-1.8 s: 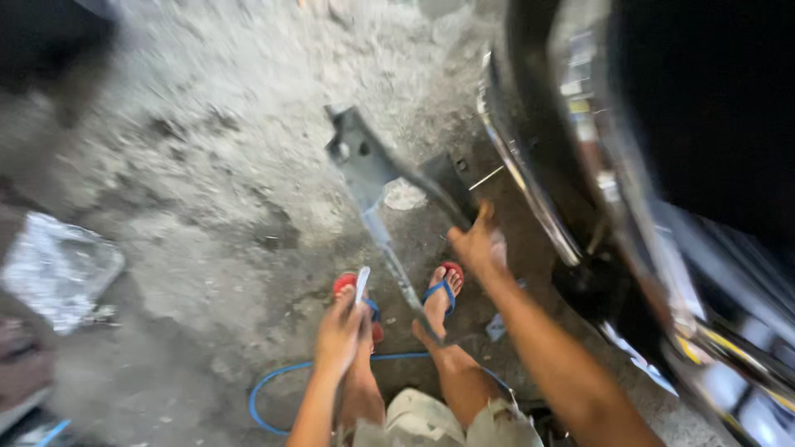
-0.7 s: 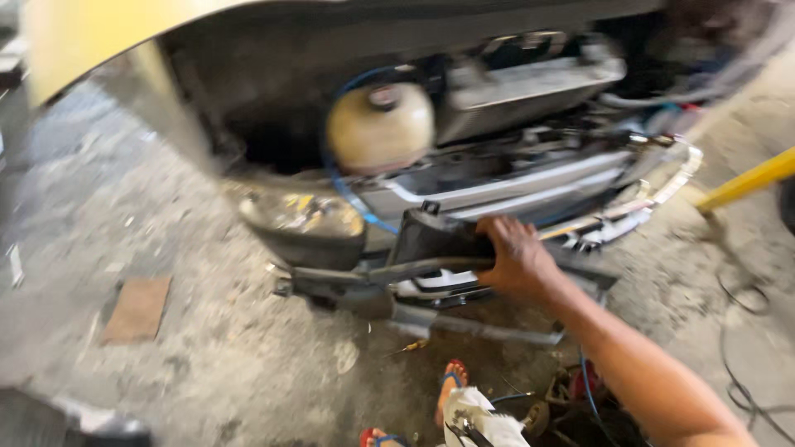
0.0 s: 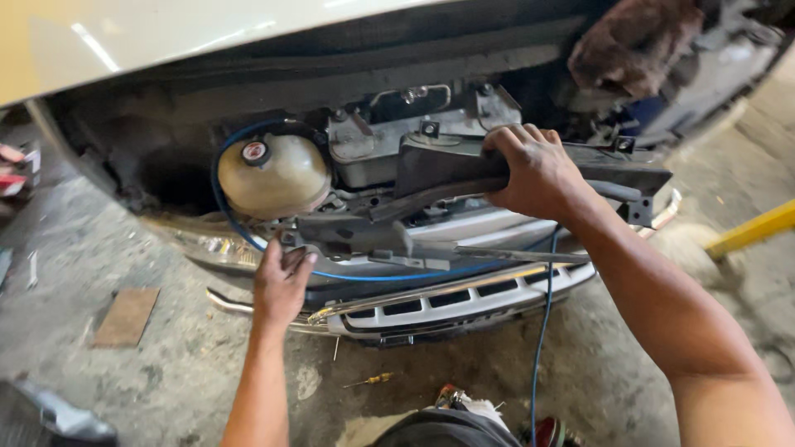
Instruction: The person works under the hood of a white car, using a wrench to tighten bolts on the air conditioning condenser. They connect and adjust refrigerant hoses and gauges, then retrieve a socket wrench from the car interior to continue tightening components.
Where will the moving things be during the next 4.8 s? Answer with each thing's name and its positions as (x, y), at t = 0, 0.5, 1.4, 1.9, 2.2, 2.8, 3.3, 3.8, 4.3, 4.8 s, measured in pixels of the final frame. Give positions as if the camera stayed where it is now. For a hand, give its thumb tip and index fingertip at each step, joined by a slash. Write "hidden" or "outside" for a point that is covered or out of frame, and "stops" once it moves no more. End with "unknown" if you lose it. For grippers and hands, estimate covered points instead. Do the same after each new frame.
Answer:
black plastic air duct cover: (472, 196) (451, 163) (379, 184) (402, 184) (426, 171) (437, 156) (428, 165) (465, 161) (446, 153) (447, 157)
left hand: (311, 255)/(291, 229) (297, 237)/(283, 235) (304, 247)/(289, 246) (308, 253)/(286, 253) (337, 225)/(325, 211) (360, 203)/(348, 197) (360, 216)/(350, 214) (386, 209)/(385, 204) (332, 217)/(310, 207) (324, 224)/(308, 223)
right hand: (488, 196)/(486, 147) (465, 167)/(459, 110) (570, 112)/(565, 114) (512, 191)/(514, 171) (515, 189)/(517, 168) (523, 187)/(525, 167) (523, 186)/(527, 168) (528, 173)/(539, 149) (464, 169)/(454, 114) (467, 164)/(469, 110)

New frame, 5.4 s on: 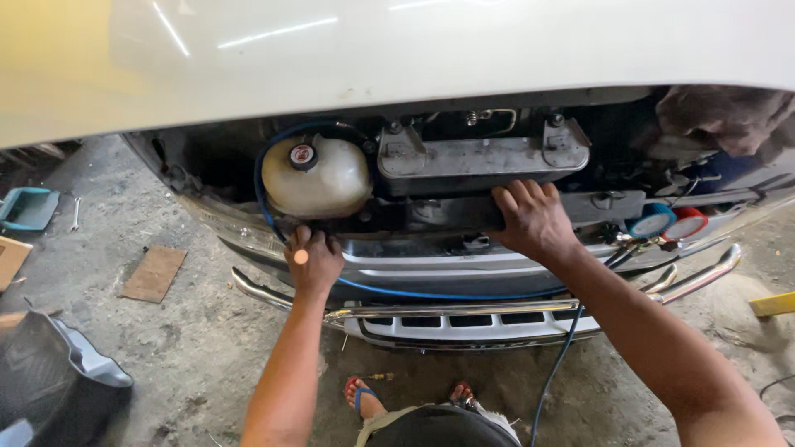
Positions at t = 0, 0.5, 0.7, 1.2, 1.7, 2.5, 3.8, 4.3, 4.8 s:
black plastic air duct cover: (484, 217) (469, 214) (456, 208) (451, 202) (444, 200) (464, 202) (464, 185) (475, 178) (446, 184)
left hand: (332, 237)/(323, 242) (333, 236)/(315, 233) (330, 236)/(313, 229) (340, 243)/(318, 235) (336, 241)/(313, 229) (309, 247)/(283, 223) (319, 239)/(299, 236) (341, 225)/(319, 204) (558, 186)/(556, 117)
right hand: (484, 235)/(497, 190) (472, 234)/(482, 188) (467, 222)/(471, 179) (467, 222)/(464, 173) (461, 215)/(466, 172) (462, 220)/(476, 166) (455, 197)/(471, 118) (596, 180)/(650, 140) (572, 214)/(598, 199)

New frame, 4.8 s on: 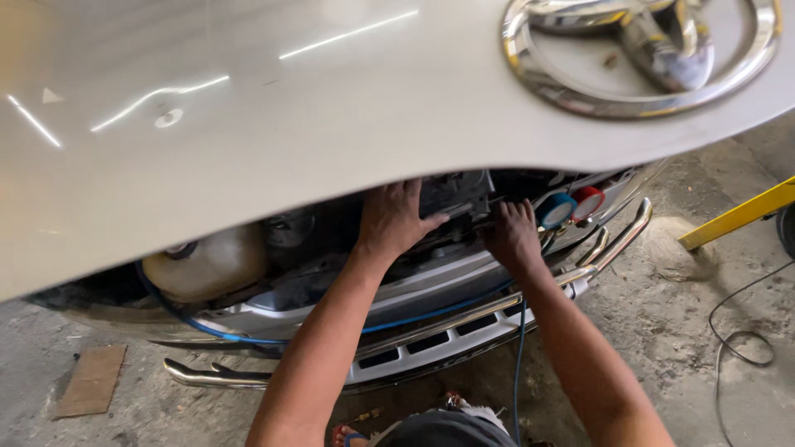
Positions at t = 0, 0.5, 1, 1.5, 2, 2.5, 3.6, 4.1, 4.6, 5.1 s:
black plastic air duct cover: (354, 230) (412, 251) (430, 224) (395, 213) (385, 211) (383, 205) (389, 204) (388, 205) (397, 202) (371, 237)
left hand: (444, 218)/(420, 158) (431, 190)/(420, 169) (471, 187)/(458, 150) (444, 206)/(426, 159) (369, 220)/(339, 183) (324, 232)/(275, 193) (317, 229)/(289, 200) (319, 226)/(290, 198) (329, 227)/(294, 195) (307, 209)/(300, 198)
right hand: (478, 228)/(496, 208) (493, 224)/(492, 210) (487, 223)/(495, 208) (488, 228)/(498, 210) (471, 190)/(477, 179) (472, 192)/(490, 153) (501, 218)/(511, 211) (401, 287)/(394, 259) (348, 290)/(346, 256) (410, 235)/(411, 228)

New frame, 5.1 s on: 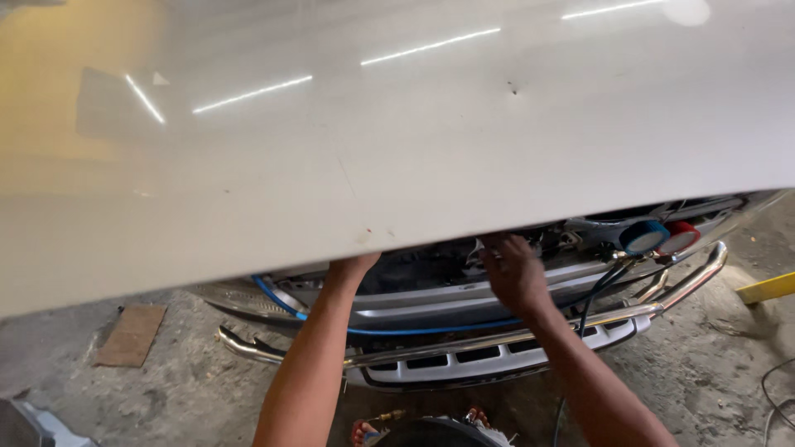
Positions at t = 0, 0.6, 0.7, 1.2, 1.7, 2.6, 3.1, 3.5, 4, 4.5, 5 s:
black plastic air duct cover: (435, 248) (425, 238) (422, 238) (412, 239) (427, 221) (479, 209) (481, 206) (484, 209) (475, 216) stops
small metal bolt: hidden hidden hidden hidden hidden hidden hidden (427, 201) (402, 206) (405, 202) (406, 200)
left hand: (384, 212)/(380, 200) (385, 205)/(378, 182) (384, 204)/(378, 182) (392, 204)/(379, 176) (400, 207)/(391, 191) (396, 209)/(391, 195) (400, 203)/(400, 183) (401, 203)/(400, 192) stops
right hand: (483, 253)/(482, 246) (417, 120)/(413, 110) (412, 117)/(408, 107) (377, 78)/(371, 69) (334, 55)/(324, 46) (307, 47)/(304, 43) (305, 47)/(297, 44) (426, 206)/(431, 193) (401, 215)/(404, 215) (400, 207)/(411, 209) (403, 211)/(414, 210)

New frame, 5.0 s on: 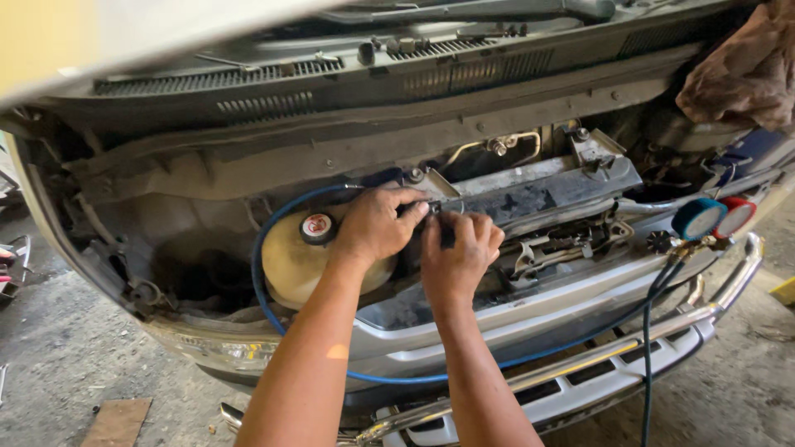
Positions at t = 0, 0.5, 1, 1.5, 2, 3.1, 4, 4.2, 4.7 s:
black plastic air duct cover: (522, 205) (519, 205) (518, 203) (520, 202) (519, 205) (522, 201) (553, 190) (557, 194) (502, 214)
left hand: (425, 208)/(425, 198) (425, 207)/(425, 195) (422, 207)/(423, 199) (422, 207)/(423, 199) (423, 206)/(422, 198) (424, 207)/(423, 198) (444, 219)/(425, 190) (443, 225)/(419, 188) (435, 223)/(404, 200)
right hand: (433, 220)/(446, 218) (430, 222)/(441, 220) (431, 219)/(442, 217) (430, 220)/(443, 217) (433, 216)/(443, 216) (435, 221)/(442, 219) (348, 52)/(347, 38) (350, 74)/(348, 55) (601, 186)/(610, 181)

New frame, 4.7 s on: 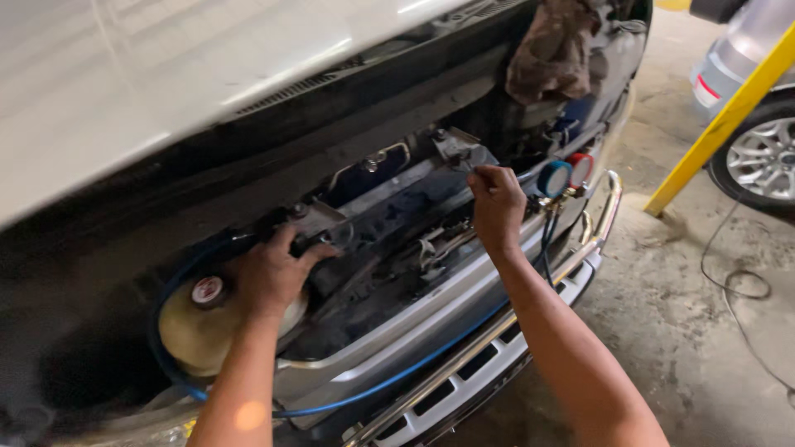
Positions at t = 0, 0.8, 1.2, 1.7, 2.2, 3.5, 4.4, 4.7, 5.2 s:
small metal bolt: (472, 174) (466, 159) (465, 156) (466, 155) (463, 156) (464, 154) (464, 155) hidden hidden
left hand: (335, 247)/(301, 233) (333, 248)/(300, 233) (334, 248)/(299, 231) (335, 248)/(300, 232) (336, 245)/(301, 228) (337, 246)/(303, 229) (334, 243)/(306, 229) (316, 243)/(285, 222) outside
right hand: (471, 174)/(477, 167) (464, 160)/(471, 152) (466, 163)/(475, 156) (468, 163)/(475, 160) (465, 164)/(476, 160) (464, 157)/(475, 158) (461, 165)/(474, 161) (439, 216)/(466, 171) outside/(85, 412)

